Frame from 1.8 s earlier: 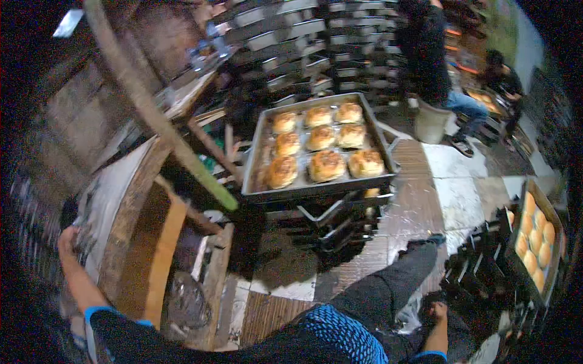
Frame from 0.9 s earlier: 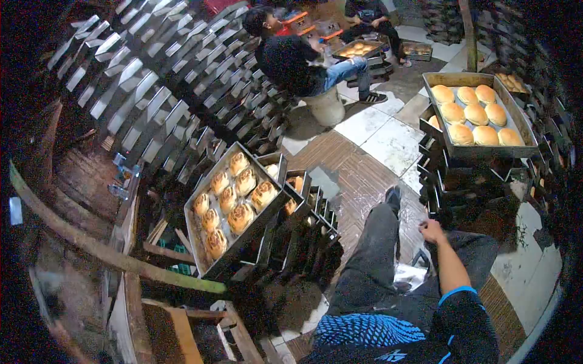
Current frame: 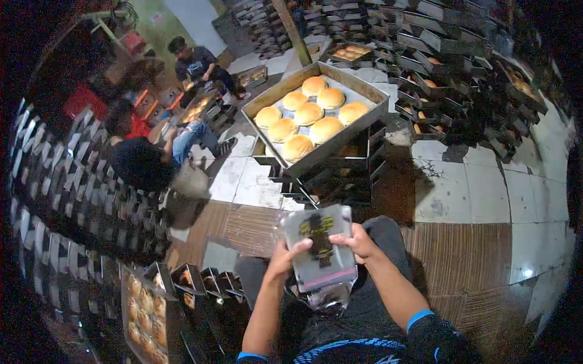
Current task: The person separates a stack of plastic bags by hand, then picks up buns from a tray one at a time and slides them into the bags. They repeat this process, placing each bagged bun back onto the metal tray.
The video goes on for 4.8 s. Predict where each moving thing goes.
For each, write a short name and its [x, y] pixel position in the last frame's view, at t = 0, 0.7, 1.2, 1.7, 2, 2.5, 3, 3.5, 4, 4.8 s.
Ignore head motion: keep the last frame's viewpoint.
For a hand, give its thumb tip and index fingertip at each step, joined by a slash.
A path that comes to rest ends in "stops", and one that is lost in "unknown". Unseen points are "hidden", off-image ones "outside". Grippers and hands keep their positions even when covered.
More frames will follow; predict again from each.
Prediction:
thick stack of printed plastic bags: [320, 248] [308, 241] [291, 260] [272, 245] [247, 247] [236, 253] [231, 259] [262, 255] [321, 256] [317, 265]
thin stack of printed plastic bags: [328, 298] [328, 298] [328, 298] [328, 298] [328, 298] [328, 298] [322, 301] [336, 245] [328, 254] hidden
left hand: [309, 243]/[301, 231] [298, 258]/[297, 238] [276, 262]/[281, 244] [257, 249]/[264, 237] [229, 252]/[236, 240] [219, 260]/[223, 249] [215, 269]/[219, 257] [252, 265]/[257, 249] [304, 278]/[313, 256] [310, 275]/[321, 258]
right hand: [329, 241]/[326, 230] [322, 255]/[325, 250] [310, 233]/[311, 218] [324, 251]/[320, 252] [316, 277]/[327, 273] [323, 281]/[336, 279] [331, 301]/[329, 289] [365, 251]/[373, 241] [346, 277]/[350, 269] [340, 272]/[344, 258]

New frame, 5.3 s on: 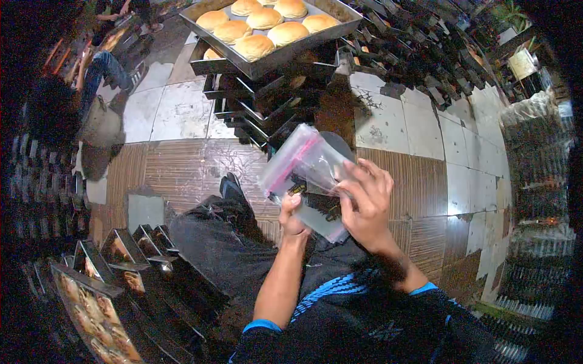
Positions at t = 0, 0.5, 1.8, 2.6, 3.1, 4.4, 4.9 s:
left hand: [297, 199]/[306, 172] [300, 201]/[311, 171] [300, 195]/[305, 191] [298, 195]/[308, 187] [291, 192]/[303, 176] [282, 196]/[299, 187] [287, 192]/[303, 179]
right hand: [347, 193]/[345, 185] [348, 187]/[347, 171] [356, 184]/[357, 177] [345, 194]/[346, 189] [341, 214]/[338, 212] [353, 226]/[348, 222] [366, 189]/[366, 182]

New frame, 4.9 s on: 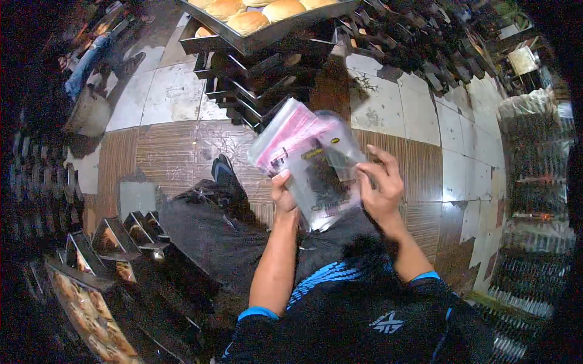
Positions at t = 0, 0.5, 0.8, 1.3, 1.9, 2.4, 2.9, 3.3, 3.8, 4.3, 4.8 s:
thick stack of printed plastic bags: [308, 164] [308, 163] [308, 164] [307, 165] [313, 164] [307, 159] [316, 175] [326, 235] [318, 238] [330, 237] [316, 201]
left hand: [281, 172]/[299, 158] [280, 174]/[299, 158] [280, 176]/[296, 161] [281, 174]/[298, 156] [295, 170]/[296, 159] [290, 170]/[302, 156] [299, 174]/[299, 160] [318, 234]/[313, 211] [328, 254]/[316, 232] [338, 276]/[317, 233] [328, 240]/[310, 210]
right hand: [365, 169]/[366, 162] [357, 182]/[354, 171] [357, 183]/[350, 173] [351, 182]/[347, 172] [421, 133]/[423, 126] [333, 214]/[337, 211] [364, 160]/[372, 141] [353, 230]/[346, 208] [355, 242]/[340, 219] [360, 253]/[354, 238] [335, 221]/[330, 198]

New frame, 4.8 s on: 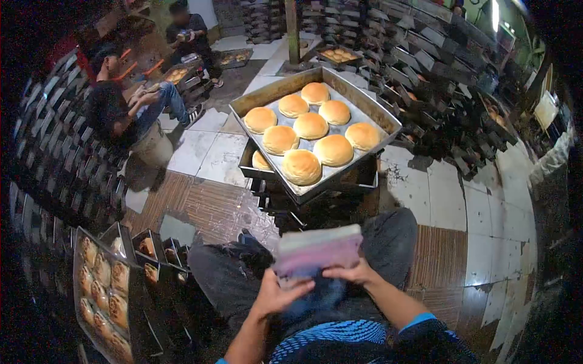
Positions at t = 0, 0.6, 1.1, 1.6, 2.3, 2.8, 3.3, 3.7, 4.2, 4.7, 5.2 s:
single clear printed bag: hidden hidden hidden [311, 268] [272, 225] [266, 231] [267, 231] [279, 233] [251, 253] [258, 239] [261, 262]
round golden bun: [363, 136] [363, 136] [363, 136] [363, 136] [363, 136] [367, 137] [383, 122] [297, 231] [251, 254] [258, 238] [262, 261]
left hand: [311, 285]/[304, 263] [297, 282]/[290, 263] [297, 274]/[293, 260] [300, 265]/[292, 255] [256, 225]/[258, 228] [242, 226]/[246, 227] [239, 228]/[245, 231] [251, 231]/[254, 226] [228, 270]/[237, 224] [229, 246]/[238, 229] [242, 265]/[251, 250]
right hand: [322, 275]/[322, 259] [321, 283]/[321, 277] [319, 289]/[316, 272] [317, 247]/[316, 242] [300, 229]/[292, 223] [359, 115]/[375, 121] [399, 111]/[386, 113] [305, 246]/[300, 223] [291, 271]/[267, 264] [275, 291]/[268, 284] [271, 261]/[271, 252]

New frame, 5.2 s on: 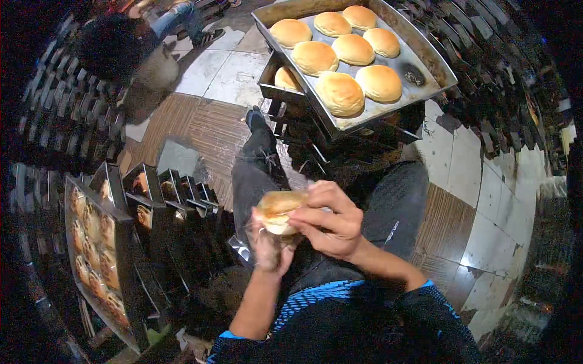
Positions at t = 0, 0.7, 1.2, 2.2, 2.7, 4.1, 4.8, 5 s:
single clear printed bag: [281, 214] [262, 228] [261, 195] [303, 173] [418, 66] stops
round golden bun: [281, 212] [255, 228] [256, 191] [303, 172] [417, 66] stops
single clear printed bag: hidden hidden hidden hidden hidden [319, 176] [279, 176] [282, 173]
round golden bun: [378, 84] [378, 84] [378, 84] [378, 84] [378, 84] [378, 84] [390, 86] [383, 87]
left hand: [255, 214]/[266, 193] [209, 215]/[204, 212] [229, 200]/[222, 197] [222, 190]/[228, 191] [313, 218]/[311, 199] [285, 161]/[288, 164] [252, 161]/[257, 161] [254, 165]/[259, 164]
right hand: [297, 218]/[299, 207] [262, 195]/[259, 185] [251, 183]/[252, 180] [314, 163]/[320, 132] [357, 187]/[355, 179] [369, 171]/[371, 164] [398, 58]/[397, 67] [422, 55]/[412, 66]

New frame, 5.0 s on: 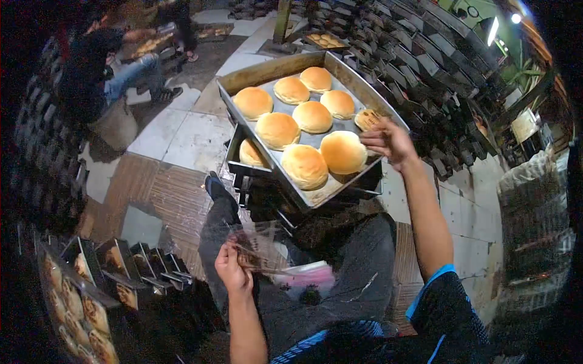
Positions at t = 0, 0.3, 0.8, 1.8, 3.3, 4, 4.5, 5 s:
single clear printed bag: [260, 248] [251, 265] [227, 279] [253, 252] [235, 267] [266, 268] [359, 141] [359, 141]
round golden bun: [343, 152] [340, 154] [359, 174] [252, 249] [234, 267] [265, 268] [358, 141] [358, 141]
left hand: [231, 243]/[236, 241] [227, 265]/[234, 265] [190, 285]/[198, 280] [237, 263]/[241, 242] [203, 282]/[206, 284] [203, 279]/[205, 273] [301, 279]/[299, 271] [309, 274]/[303, 271]
right hand: [379, 117]/[369, 129] [357, 135]/[360, 145] [394, 180]/[378, 172] [296, 332]/[292, 327] [252, 243]/[259, 253] [279, 273]/[270, 235] [337, 249]/[335, 244] [329, 270]/[328, 267]

